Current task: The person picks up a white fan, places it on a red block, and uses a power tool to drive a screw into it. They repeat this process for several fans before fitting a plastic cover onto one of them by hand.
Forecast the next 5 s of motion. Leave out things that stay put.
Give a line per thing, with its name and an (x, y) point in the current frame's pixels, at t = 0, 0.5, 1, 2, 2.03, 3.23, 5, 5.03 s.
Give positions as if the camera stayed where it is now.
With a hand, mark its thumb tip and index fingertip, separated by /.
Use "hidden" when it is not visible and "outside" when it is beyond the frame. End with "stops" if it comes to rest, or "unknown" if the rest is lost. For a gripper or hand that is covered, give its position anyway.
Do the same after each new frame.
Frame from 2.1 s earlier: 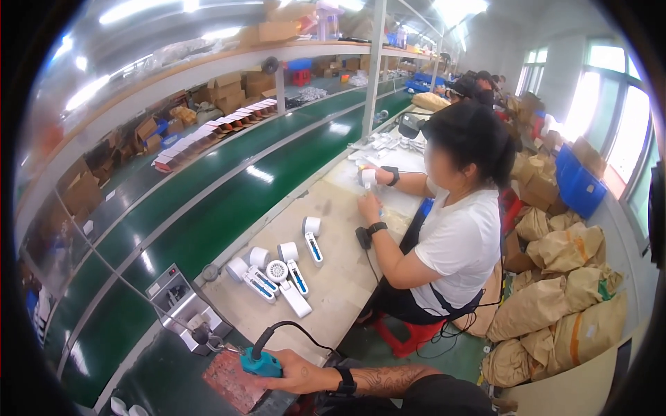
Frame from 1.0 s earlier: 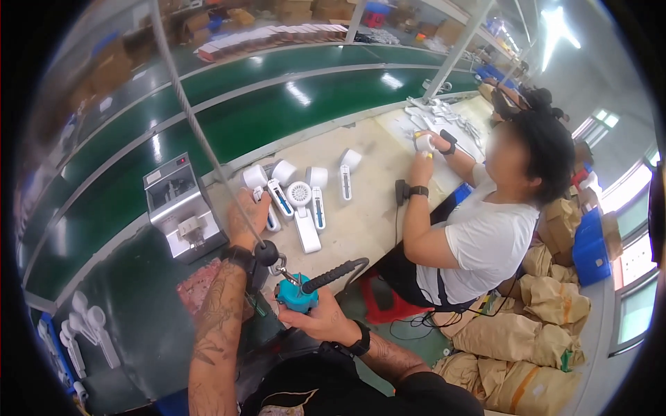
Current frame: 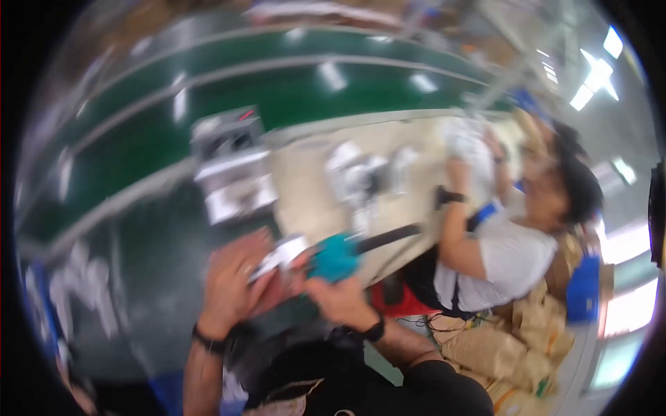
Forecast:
teal electric screwdriver: (333, 259) (307, 211) (258, 154) (296, 210) (295, 209) (308, 221) (395, 278) (396, 277)
white handheld fan: (279, 256) (276, 268) (266, 266) (268, 265) (268, 265) (265, 264) (107, 272) (107, 272)
left hand: (269, 272)/(268, 251) (273, 272)/(265, 258) (277, 274)/(270, 250) (274, 275)/(266, 248) (274, 275)/(266, 247) (267, 269)/(264, 246) (225, 248)/(214, 227) (269, 238)/(260, 217)
right hand: (302, 281)/(298, 266) (294, 227)/(272, 201) (233, 165)/(234, 163) (265, 227)/(268, 222) (264, 227)/(267, 223) (280, 239)/(272, 219) (372, 301)/(349, 275) (373, 301)/(351, 275)

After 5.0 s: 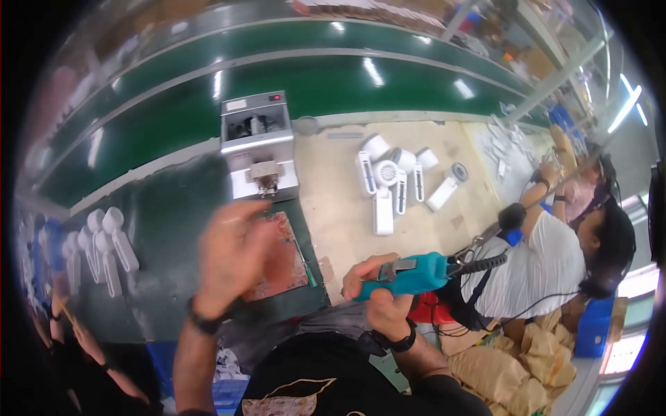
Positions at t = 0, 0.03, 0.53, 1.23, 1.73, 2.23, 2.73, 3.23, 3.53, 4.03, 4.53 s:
teal electric screwdriver: (406, 277) (407, 276) (420, 290) (385, 239) (364, 235) (295, 137) (274, 143) (308, 185) (307, 188) (305, 153) (275, 145)
white handheld fan: (367, 164) (367, 164) (363, 166) (333, 208) (287, 244) (282, 251) (275, 248) (277, 248) (276, 248) (277, 247) (269, 251)
left hand: (234, 227)/(225, 205) (280, 221)/(273, 199) (366, 172)/(350, 156) (326, 224)/(326, 202) (287, 258)/(284, 239) (287, 263)/(282, 237) (286, 259)/(280, 230) stops
right hand: (377, 298)/(358, 268) (378, 299)/(360, 269) (392, 309)/(377, 277) (356, 244)/(355, 228) (342, 252)/(329, 226) (267, 143)/(264, 137) (248, 155)/(250, 154) (274, 201)/(275, 188) (274, 204)/(278, 204) (266, 163)/(266, 160) (251, 157)/(253, 159)

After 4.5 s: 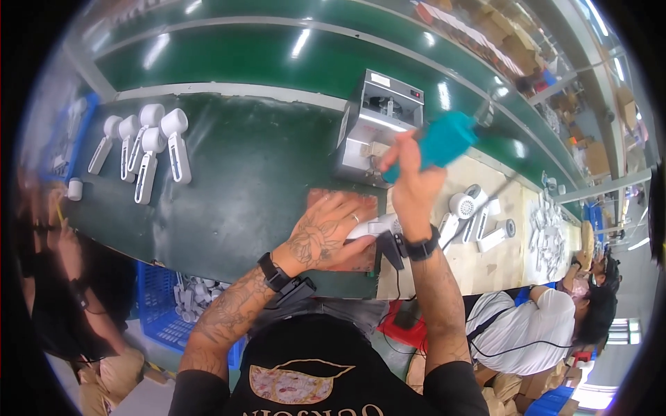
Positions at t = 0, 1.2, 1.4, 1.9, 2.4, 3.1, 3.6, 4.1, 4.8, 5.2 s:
teal electric screwdriver: (437, 144) (422, 221) (463, 244) (486, 298) (478, 319) (418, 255) (439, 249) (518, 236) (442, 127) (454, 171)
white handheld fan: (371, 228) (358, 232) (368, 256) (195, 140) (206, 134) stops
white handheld fan: (454, 218) (454, 218) (454, 218) (454, 218) (454, 224) (409, 228) (384, 224) (403, 230) (376, 223) (379, 222)
left hand: (369, 238)/(373, 211) (364, 239)/(375, 216) (354, 264)/(366, 248) (232, 166)/(228, 142) (449, 227)/(447, 212) (387, 244)/(401, 228) (367, 236)/(369, 222) (386, 238)/(389, 219) (373, 235)/(374, 210) (372, 234)/(375, 205)
right hand: (414, 140)/(404, 141) (396, 220)/(396, 216) (434, 248)/(421, 231) (478, 304)/(458, 278) (453, 319)/(450, 293) (400, 255)/(401, 243) (418, 252)/(416, 230) (502, 240)/(476, 208) (419, 120)/(408, 121) (429, 161)/(412, 158)

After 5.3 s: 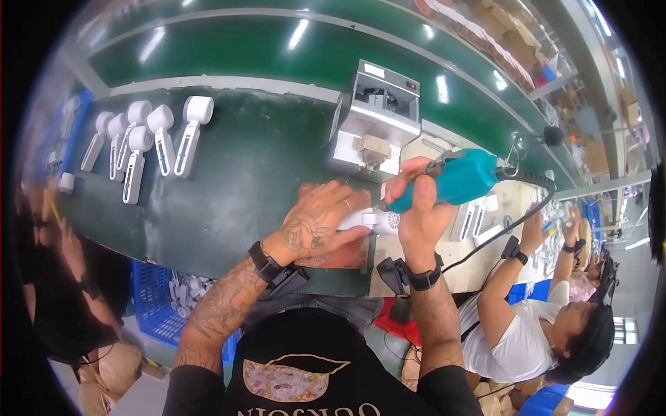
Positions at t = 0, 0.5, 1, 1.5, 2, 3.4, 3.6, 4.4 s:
teal electric screwdriver: (450, 181) (432, 178) (398, 170) (411, 140) stops
white handheld fan: (368, 219) (363, 216) (379, 226) (385, 224) stops
left hand: (361, 232)/(365, 202) (359, 231)/(361, 204) (352, 235)/(351, 209) (354, 230)/(355, 207) stops
right hand: (423, 174)/(404, 164) (404, 178)/(391, 175) (373, 178)/(370, 172) (384, 143)/(379, 136) stops

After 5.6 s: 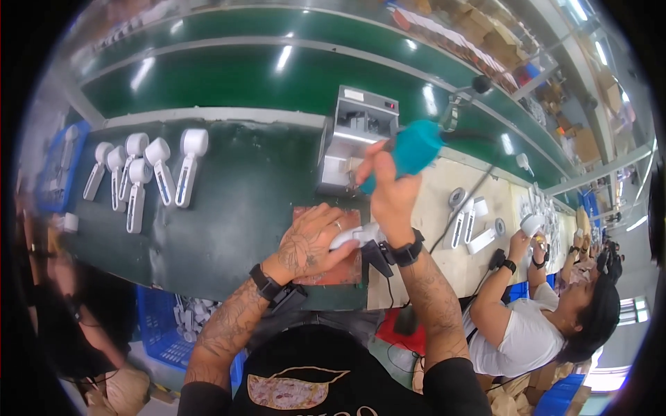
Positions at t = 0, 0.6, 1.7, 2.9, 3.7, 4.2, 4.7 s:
teal electric screwdriver: (408, 153) (429, 222) (472, 311) (461, 294) (461, 191) (411, 150) (432, 203)
white handheld fan: (357, 236) (354, 239) (231, 201) (184, 166) hidden hidden hidden
white handheld fan: (458, 215) (458, 215) (458, 215) (453, 206) (361, 242) (352, 234) (356, 233)
left hand: (353, 245)/(355, 220) (352, 241)/(357, 220) (232, 199)/(229, 180) (446, 213)/(439, 202) (351, 250)/(351, 229) (354, 250)/(358, 222) (352, 250)/(356, 221)
right hand: (377, 152)/(371, 150) (409, 232)/(390, 208) (482, 318)/(453, 293) (445, 301)/(436, 277) (453, 199)/(426, 170) (384, 147)/(376, 146) (409, 209)/(392, 190)

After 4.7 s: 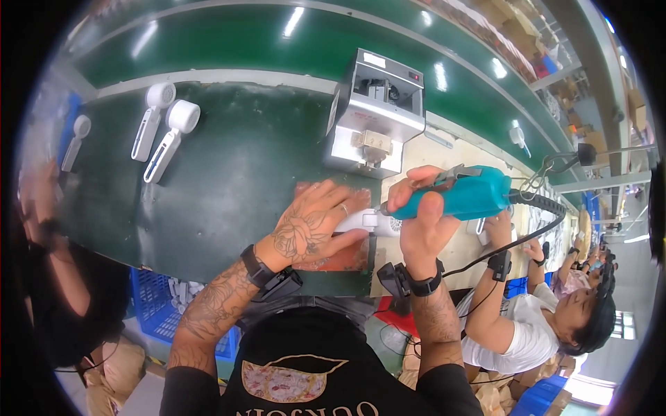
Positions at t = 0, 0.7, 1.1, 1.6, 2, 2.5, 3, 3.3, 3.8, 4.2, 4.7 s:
teal electric screwdriver: (458, 196) (443, 182) (441, 135) (461, 223) (453, 219) (437, 229) (485, 291) (480, 289) (468, 296) (438, 258) (477, 266)
white handheld fan: (367, 220) (365, 220) (359, 221) (364, 221) (366, 217) (362, 232) (234, 169) (190, 130) stops
white handheld fan: hidden hidden hidden (445, 182) (445, 182) (445, 182) (445, 182) (445, 182) (442, 185) (441, 197) (382, 229)
left hand: (359, 234)/(365, 202) (359, 231)/(364, 198) (360, 234)/(366, 202) (358, 227)/(366, 202) (357, 226)/(366, 202) (359, 233)/(366, 207) (220, 193)/(217, 175) (292, 177)/(292, 153) (454, 199)/(428, 183) (433, 215)/(429, 199) (362, 237)/(368, 222)
right hand: (433, 200)/(411, 174) (417, 183)/(402, 177) (415, 124)/(403, 119) (444, 226)/(422, 195) (428, 225)/(411, 202) (416, 230)/(410, 216) (478, 310)/(455, 270) (475, 301)/(452, 268) (450, 302)/(444, 275) (421, 259)/(427, 246) (459, 274)/(438, 242)

